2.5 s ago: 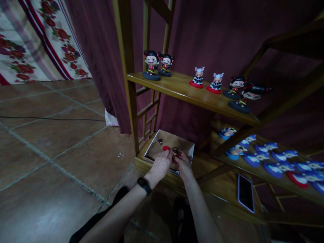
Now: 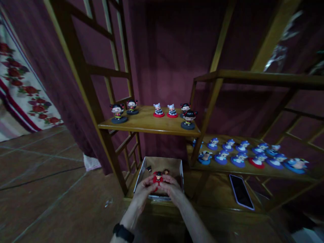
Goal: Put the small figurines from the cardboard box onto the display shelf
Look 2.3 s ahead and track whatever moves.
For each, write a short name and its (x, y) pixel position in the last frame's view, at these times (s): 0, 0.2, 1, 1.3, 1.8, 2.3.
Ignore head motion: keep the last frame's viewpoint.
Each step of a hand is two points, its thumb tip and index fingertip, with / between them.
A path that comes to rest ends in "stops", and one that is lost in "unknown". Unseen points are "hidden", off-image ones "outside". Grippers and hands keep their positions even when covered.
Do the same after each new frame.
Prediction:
small black-haired figurine on a red base: (158, 178) (158, 185) outside outside outside (164, 218)
left hand: (159, 184)/(158, 176) (160, 192)/(159, 184) outside/(171, 239) outside outside/(172, 237) (177, 241)/(170, 210)
right hand: (160, 184)/(160, 177) (162, 192)/(161, 184) outside/(174, 233) outside outside/(177, 234) (184, 240)/(174, 213)

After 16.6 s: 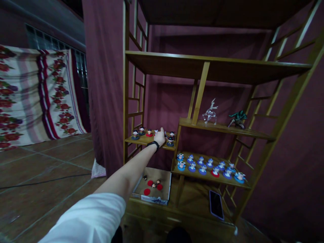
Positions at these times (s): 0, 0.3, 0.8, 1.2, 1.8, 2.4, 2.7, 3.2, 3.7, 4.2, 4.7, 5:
small black-haired figurine: (154, 186) (154, 186) (154, 186) (154, 186) (154, 186) (154, 185) (154, 185) (157, 177) (158, 176) (156, 176) stops
round red figurine base: (147, 192) (147, 192) (147, 192) (147, 192) (147, 192) (147, 192) (147, 192) (148, 189) (150, 184) (151, 178) stops
left hand: (166, 138)/(162, 128) (166, 138)/(162, 129) (146, 163)/(149, 157) (145, 177)/(146, 175) (142, 172)/(142, 172) (144, 174)/(145, 172) (144, 175)/(145, 173) (148, 189)/(148, 185) (150, 185)/(150, 183) (151, 178)/(151, 176) stops

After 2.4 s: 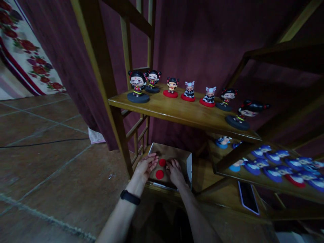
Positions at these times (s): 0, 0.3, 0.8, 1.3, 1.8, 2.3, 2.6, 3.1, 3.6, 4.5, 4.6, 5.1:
small black-haired figurine: (168, 167) (168, 167) (174, 162) (177, 161) (173, 161) (172, 162) (171, 163) (168, 165) (163, 159) (167, 163) stops
round red figurine base: (159, 174) (159, 174) (160, 171) (163, 167) (165, 162) (166, 162) (166, 163) (164, 166) (165, 162) (166, 168) (167, 166) (164, 165)
left hand: (155, 158)/(156, 154) (156, 159)/(156, 156) (161, 174)/(160, 168) (164, 169)/(164, 167) (167, 164)/(166, 161) (168, 163)/(167, 163) (168, 163)/(167, 162) (166, 161)/(165, 165) (164, 161)/(163, 160) (168, 165)/(164, 164) (168, 164)/(165, 163) (169, 167)/(170, 162)
right hand: (169, 169)/(166, 162) (170, 170)/(167, 165) (177, 161)/(178, 158) (178, 161)/(178, 157) (172, 162)/(171, 159) (171, 163)/(170, 159) (171, 164)/(169, 161) (170, 166)/(166, 161) (172, 163)/(172, 156) (170, 166)/(170, 164) stops

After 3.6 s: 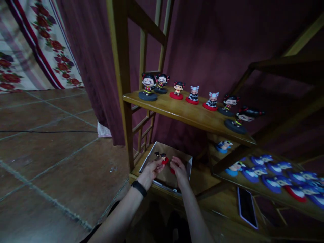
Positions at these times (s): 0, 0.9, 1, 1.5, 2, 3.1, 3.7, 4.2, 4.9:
small black-haired figurine: (164, 157) (167, 162) (168, 160) (168, 161) (170, 163) (167, 161) (167, 162) (167, 166) (169, 208)
round red figurine base: (165, 161) (166, 167) (167, 165) (164, 163) hidden (167, 166) (165, 167) (166, 171) (167, 216)
left hand: (164, 159)/(163, 159) (167, 164)/(164, 163) (167, 163)/(165, 162) (168, 165)/(169, 161) (167, 167)/(171, 161) (169, 162)/(167, 161) (167, 164)/(166, 162) (168, 169)/(166, 168) (169, 213)/(167, 207)
right hand: (171, 161)/(172, 156) (169, 165)/(169, 163) (170, 164)/(169, 162) (169, 164)/(169, 161) (169, 166)/(170, 161) (172, 161)/(169, 161) (170, 164)/(169, 162) (168, 169)/(167, 167) (171, 214)/(171, 208)

